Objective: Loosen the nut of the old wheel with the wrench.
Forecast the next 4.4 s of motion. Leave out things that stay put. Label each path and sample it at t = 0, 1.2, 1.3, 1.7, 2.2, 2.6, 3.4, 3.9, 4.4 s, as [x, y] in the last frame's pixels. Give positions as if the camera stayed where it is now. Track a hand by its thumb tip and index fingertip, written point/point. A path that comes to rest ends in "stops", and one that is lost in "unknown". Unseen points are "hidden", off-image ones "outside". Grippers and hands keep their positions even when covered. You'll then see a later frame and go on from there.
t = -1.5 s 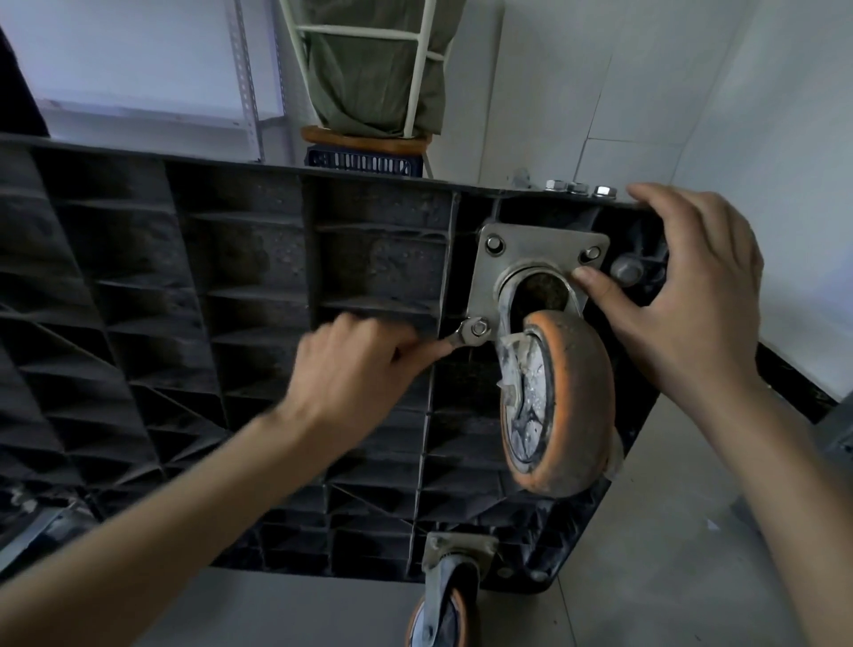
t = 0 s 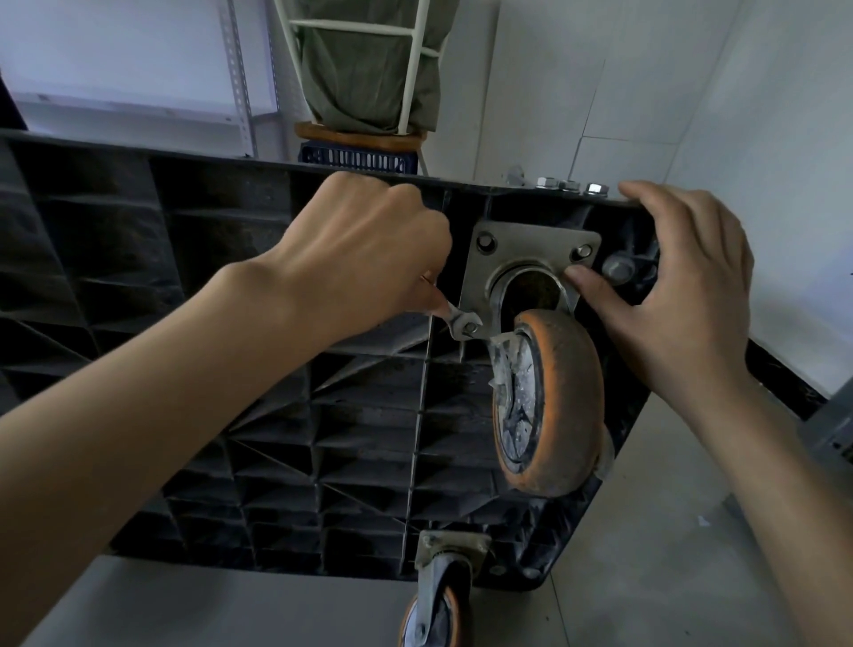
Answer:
steel open-end wrench: [440, 302] [425, 410] [425, 418] [429, 455] [519, 630] outside outside stops
left hand: [461, 299]/[428, 266] [440, 369]/[446, 380] [440, 369]/[446, 381] [432, 428]/[426, 452] [537, 611]/[530, 639] outside outside/[552, 643] [465, 456]/[458, 424] [472, 325]/[462, 267]
right hand: [576, 266]/[632, 194] [580, 265]/[634, 192] [582, 266]/[637, 188] [625, 338]/[697, 250] [584, 632]/[594, 552] outside outside/[594, 642] [671, 414]/[709, 342] [593, 269]/[646, 179]

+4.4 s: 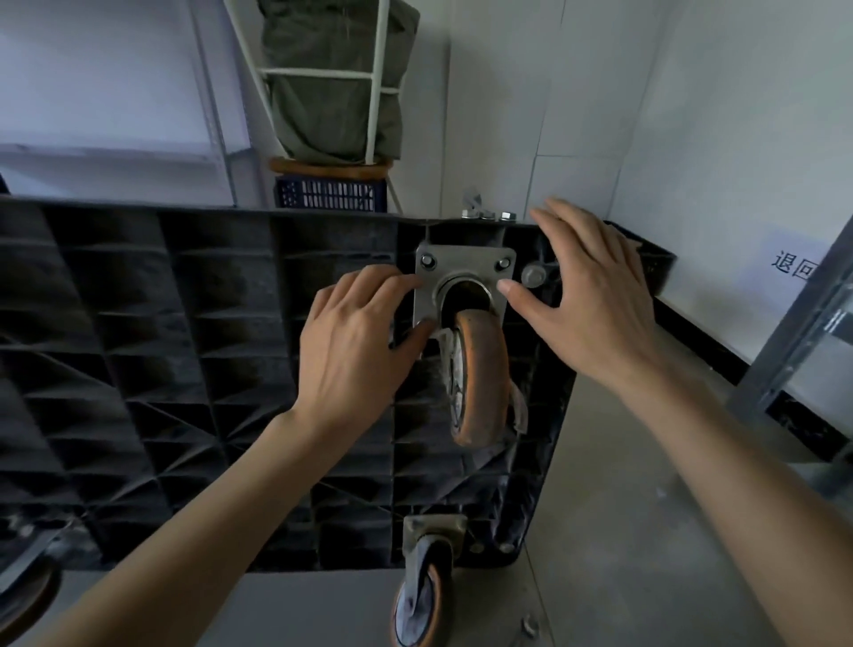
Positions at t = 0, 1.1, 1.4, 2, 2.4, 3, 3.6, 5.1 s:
left hand: [421, 326]/[410, 282] [424, 333]/[411, 323] [421, 327]/[406, 325] [425, 332]/[409, 317] stops

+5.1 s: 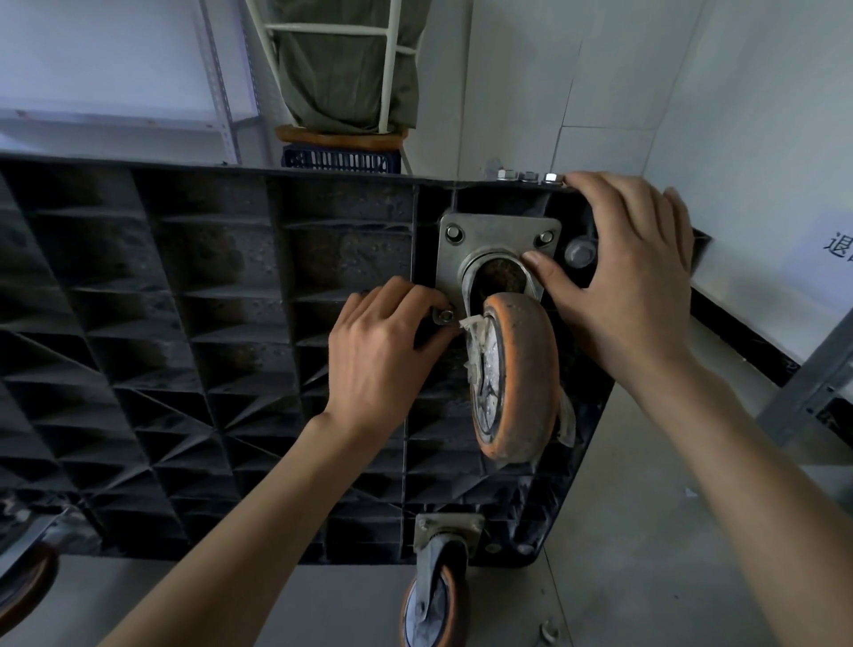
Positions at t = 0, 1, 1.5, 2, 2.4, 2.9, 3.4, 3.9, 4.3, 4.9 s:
steel hex nut: [445, 316] [446, 316] [445, 316] [446, 316] [445, 316] [445, 315] [434, 188] [481, 170] stops
left hand: [447, 321]/[434, 303] [443, 333]/[441, 303] [434, 329]/[440, 298] [437, 321]/[440, 303] [437, 321]/[438, 303] [444, 316]/[434, 309] [435, 194]/[428, 170] [490, 179]/[477, 160] [488, 181]/[477, 164] [471, 156]/[469, 140]

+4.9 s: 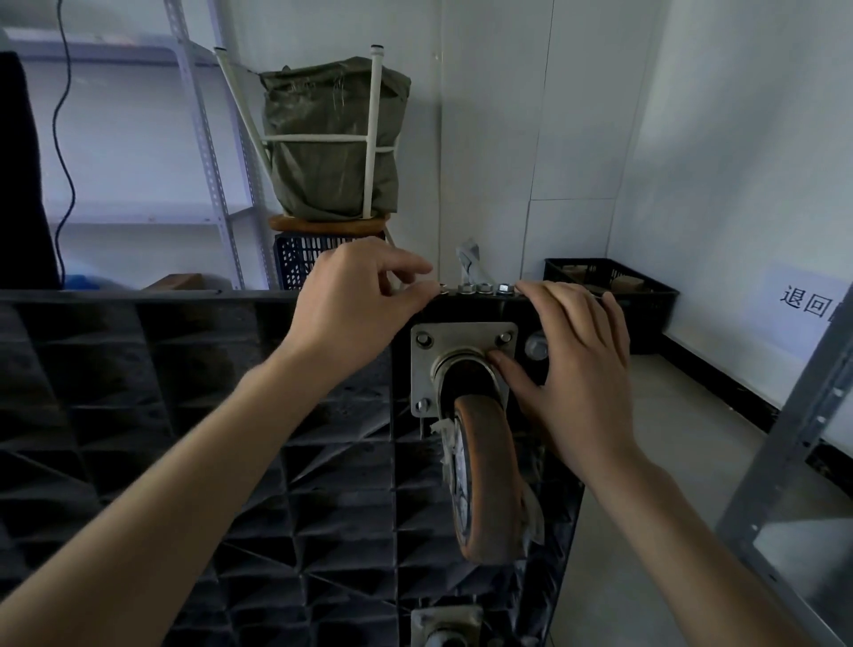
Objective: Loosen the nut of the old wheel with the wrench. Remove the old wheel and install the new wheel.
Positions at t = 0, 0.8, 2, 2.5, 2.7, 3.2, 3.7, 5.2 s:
worn orange caster wheel: [480, 451] [481, 448] [481, 448] [483, 448] [488, 460] [576, 520] outside outside
left hand: [432, 278]/[431, 262] [462, 410]/[448, 402] [489, 418]/[452, 363] [499, 416]/[454, 355] [497, 421]/[458, 363] [607, 495]/[537, 400] outside outside
right hand: [501, 345]/[529, 285] [497, 348]/[529, 285] [506, 451]/[499, 363] [520, 434]/[499, 363] [517, 434]/[503, 370] [594, 476]/[588, 408] outside outside

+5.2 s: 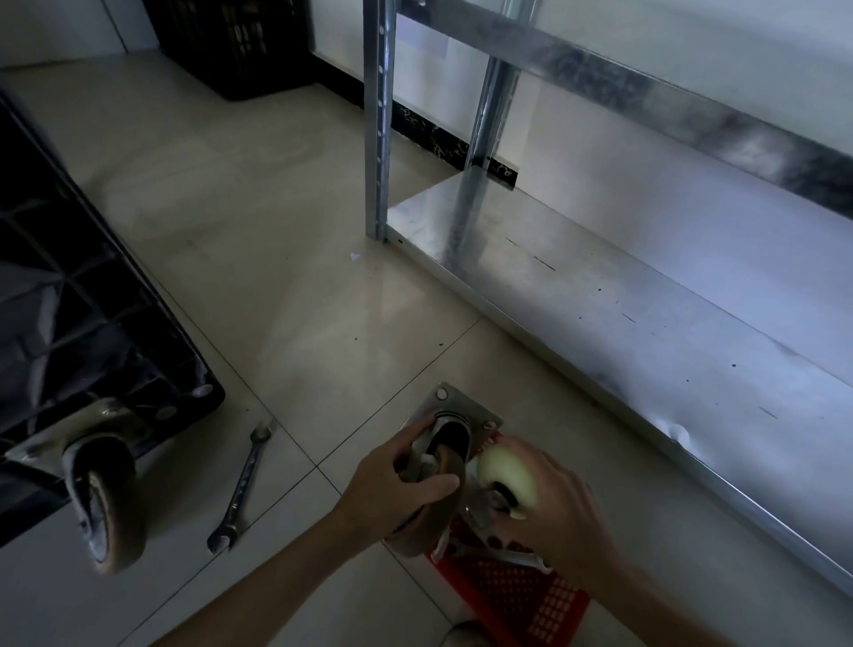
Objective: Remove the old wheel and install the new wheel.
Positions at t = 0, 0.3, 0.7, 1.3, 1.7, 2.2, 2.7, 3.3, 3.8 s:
worn orange caster wheel: [437, 467] [461, 474] [481, 482] [440, 521] [440, 521] hidden hidden hidden hidden
cream caster wheel: [504, 491] [557, 495] [600, 439] [387, 392] [74, 368] outside outside outside hidden
left hand: [458, 483]/[439, 416] [500, 484]/[465, 426] [534, 515]/[490, 452] [379, 434]/[354, 351] [183, 391]/[191, 344] [62, 363]/[89, 320] outside outside outside
right hand: [490, 515]/[493, 441] [562, 535]/[555, 442] [591, 472]/[605, 385] [416, 427]/[413, 313] [217, 399]/[226, 247] [130, 347]/[164, 249] outside/[45, 294] outside outside

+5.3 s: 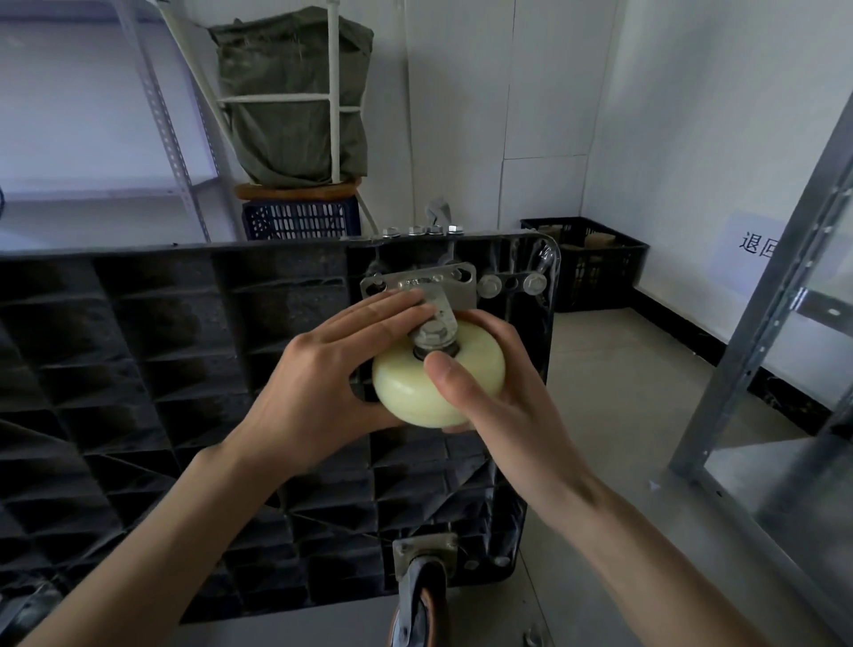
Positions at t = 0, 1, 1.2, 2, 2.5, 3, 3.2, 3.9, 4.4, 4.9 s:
cream caster wheel: [435, 354] [424, 348] [422, 344] [417, 344] [417, 338] [401, 344] [397, 345] [414, 346] stops
left hand: [431, 405]/[422, 307] [412, 399]/[423, 297] [412, 396]/[418, 296] [407, 392]/[410, 293] [411, 387]/[395, 276] [349, 394]/[330, 325] [371, 375]/[357, 323] [378, 346]/[362, 264] [418, 373]/[413, 296] [420, 376]/[411, 292]
right hand: [436, 367]/[449, 314] [425, 347]/[439, 307] [430, 346]/[432, 304] [419, 343]/[427, 305] [427, 331]/[424, 302] [407, 326]/[418, 320] [402, 324]/[411, 318] [410, 341]/[422, 307] [436, 336]/[433, 308] [500, 325]/[489, 312]

